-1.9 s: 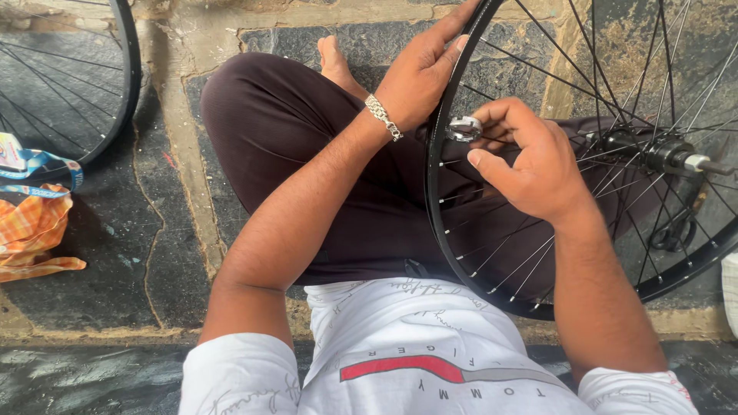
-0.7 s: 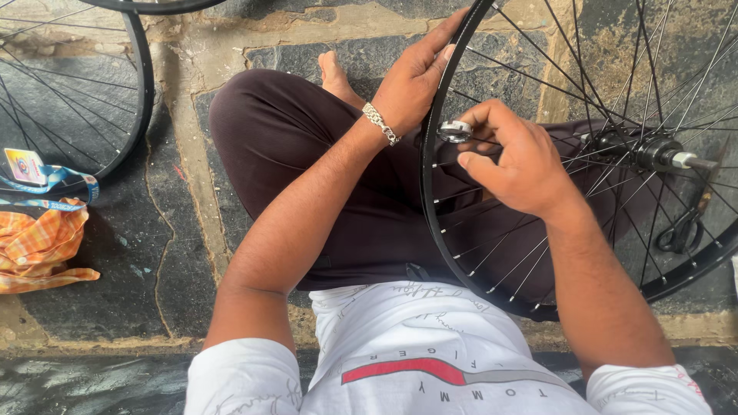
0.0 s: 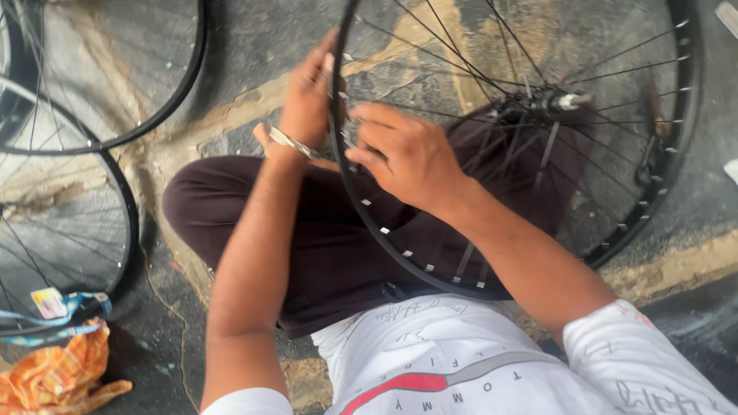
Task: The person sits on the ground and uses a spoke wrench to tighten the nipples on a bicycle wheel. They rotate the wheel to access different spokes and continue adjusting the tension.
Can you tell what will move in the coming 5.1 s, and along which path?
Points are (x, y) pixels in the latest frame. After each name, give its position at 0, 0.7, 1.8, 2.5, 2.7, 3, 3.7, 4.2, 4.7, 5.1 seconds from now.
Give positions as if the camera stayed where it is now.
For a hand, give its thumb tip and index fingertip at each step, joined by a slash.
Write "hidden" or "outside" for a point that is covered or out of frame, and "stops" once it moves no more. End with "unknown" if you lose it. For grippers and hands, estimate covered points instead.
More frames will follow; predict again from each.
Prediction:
black spoked bicycle wheel: (525, 107) (526, 115) (519, 130) (519, 128) (515, 130) (516, 131) (518, 129) stops
round silver spoke wrench: (349, 130) (360, 96) (352, 126) (360, 126) (356, 127) (354, 128) (359, 127) (369, 131) (354, 128) (371, 130)
left hand: (334, 56)/(338, 28) (328, 114)/(337, 92) (343, 104)/(344, 72) stops
right hand: (350, 155)/(370, 149) (353, 117)/(371, 103) (348, 125)/(360, 120) (363, 143)/(356, 104) (358, 149)/(355, 110) (368, 146)/(366, 133) (362, 146)/(359, 110) (363, 131)/(371, 111) (371, 135)/(359, 126) (370, 129)/(369, 108)

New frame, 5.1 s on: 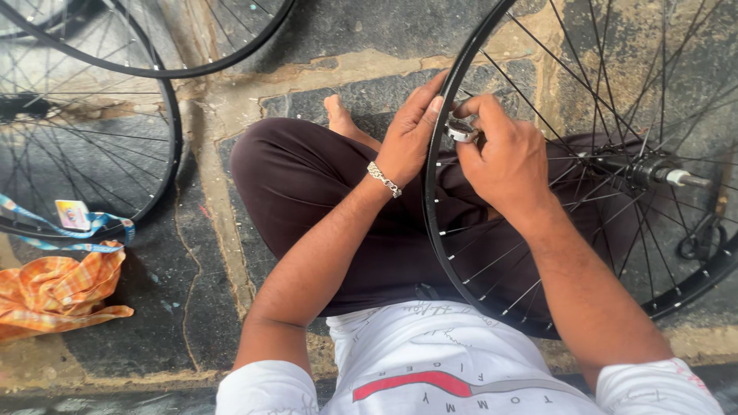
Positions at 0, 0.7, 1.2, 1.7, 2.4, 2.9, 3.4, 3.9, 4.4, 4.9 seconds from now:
black spoked bicycle wheel: (623, 167) (623, 164) (611, 158) (611, 164) (609, 156) (603, 160) stops
round silver spoke wrench: (462, 130) (458, 126) (458, 124) (461, 125) (443, 125) stops
left hand: (442, 102)/(451, 70) (437, 102)/(445, 72) (432, 98)/(442, 69) (432, 98)/(441, 70) (418, 99)/(427, 71) (423, 101)/(429, 72) stops
right hand: (461, 130)/(468, 108) (456, 142)/(476, 121) (448, 149)/(463, 107) (466, 145)/(468, 135) (436, 146)/(450, 120) (446, 142)/(457, 120) (439, 147)/(450, 126) (439, 139)/(451, 125) (437, 145)/(448, 108) (439, 133)/(455, 123)

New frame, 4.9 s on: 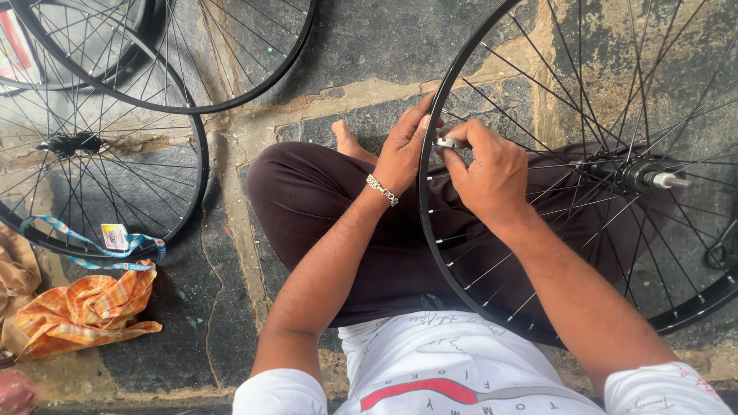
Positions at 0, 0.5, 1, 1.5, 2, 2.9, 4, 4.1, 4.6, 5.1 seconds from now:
black spoked bicycle wheel: (609, 172) (616, 160) (616, 159) (621, 154) (609, 159) (606, 162) (602, 169) (604, 169) (605, 172) (611, 169)
round silver spoke wrench: (450, 143) (449, 138) (461, 134) (473, 115) (441, 116) (444, 120) (458, 117) (453, 122) (459, 118) (451, 118)
left hand: (430, 121)/(436, 94) (429, 117)/(435, 89) (411, 145)/(433, 154) (433, 91)/(446, 79) (422, 97)/(431, 70) (421, 103)/(432, 73) (425, 99)/(433, 70) (423, 102)/(432, 71) (428, 103)/(436, 71) (430, 99)/(438, 69)
right hand: (441, 149)/(456, 139) (448, 158)/(454, 143) (454, 152)/(469, 146) (464, 139)/(479, 129) (448, 101)/(452, 110) (448, 96)/(447, 106) (455, 133)/(464, 115) (457, 131)/(466, 105) (461, 136)/(469, 120) (460, 127)/(472, 106)

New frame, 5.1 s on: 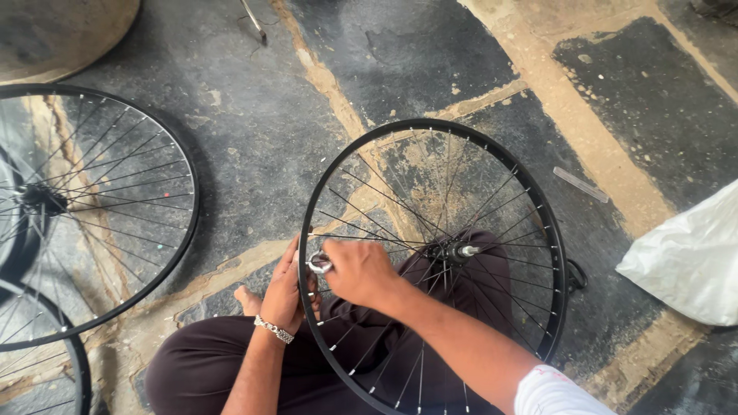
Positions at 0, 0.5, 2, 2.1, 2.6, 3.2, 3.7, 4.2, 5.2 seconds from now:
black spoked bicycle wheel: (438, 258) (430, 260) (424, 254) (424, 255) (424, 255) (423, 257) (423, 259) (420, 257) (409, 263)
round silver spoke wrench: (319, 263) (315, 262) (316, 263) (314, 264) (316, 264) (312, 264) (313, 270) (330, 246) (290, 257)
left hand: (300, 255)/(302, 233) (296, 251)/(300, 232) (294, 257)/(297, 236) (294, 255)/(297, 234) (294, 257)/(297, 236) (296, 257)/(299, 236) (297, 259)/(301, 238) (289, 267)/(298, 249) (275, 252)/(282, 236)
right hand: (328, 266)/(330, 250) (323, 262)/(324, 242) (319, 263)/(328, 257) (320, 272)/(324, 257) (316, 268)/(326, 258) (323, 281)/(317, 255) (312, 288)/(322, 277) (324, 261)/(334, 252) (295, 252)/(294, 254)

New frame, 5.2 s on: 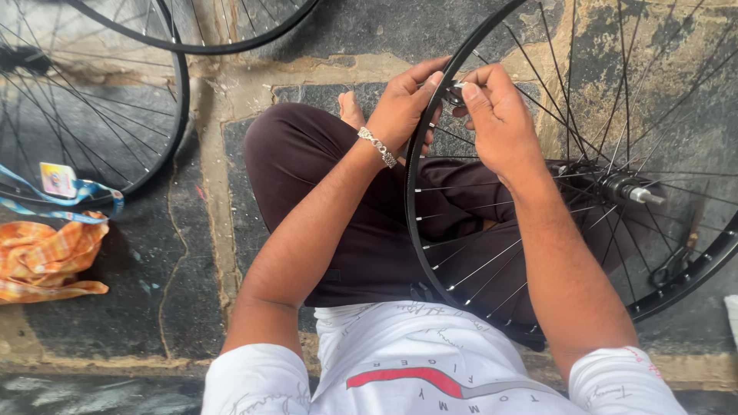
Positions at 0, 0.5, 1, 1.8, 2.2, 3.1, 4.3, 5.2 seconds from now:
round silver spoke wrench: (458, 92) (452, 98) (456, 101) (457, 101) (454, 105) (451, 107) (454, 108) (450, 116)
left hand: (438, 75)/(450, 58) (436, 75)/(448, 58) (436, 79)/(447, 60) (436, 79)/(447, 58) (434, 83)/(445, 63) (433, 82)/(444, 62) (433, 89)/(441, 67) (434, 91)/(443, 73)
right hand: (470, 88)/(463, 90) (440, 115)/(464, 92) (445, 114)/(457, 105) (449, 123)/(462, 102) (451, 114)/(466, 99) (448, 125)/(461, 110) (442, 119)/(467, 101) (449, 123)/(461, 114)

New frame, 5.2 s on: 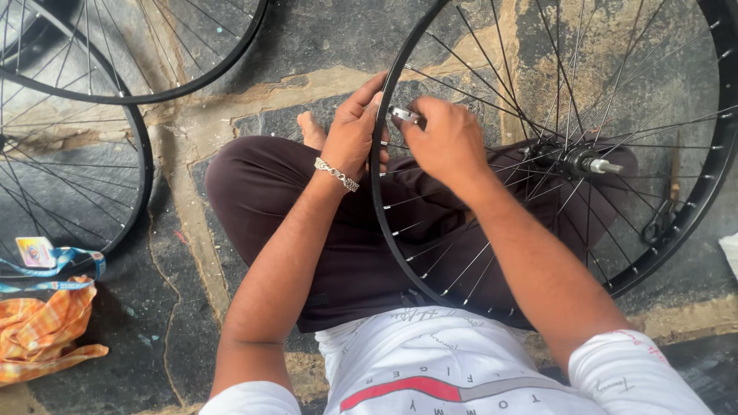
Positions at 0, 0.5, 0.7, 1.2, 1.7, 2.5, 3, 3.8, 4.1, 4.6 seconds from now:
round silver spoke wrench: (405, 115) (405, 113) (405, 115) (405, 113) (402, 113) (405, 114) (406, 111) (431, 101) (399, 133) (386, 149)
right hand: (405, 122)/(415, 112) (401, 129)/(423, 112) (401, 122)/(411, 108) (404, 130)/(411, 116) (410, 116)/(414, 121) (393, 127)/(399, 127) (399, 125)/(413, 112) (433, 107)/(444, 105) (399, 138)/(409, 131) (390, 139)/(393, 137)

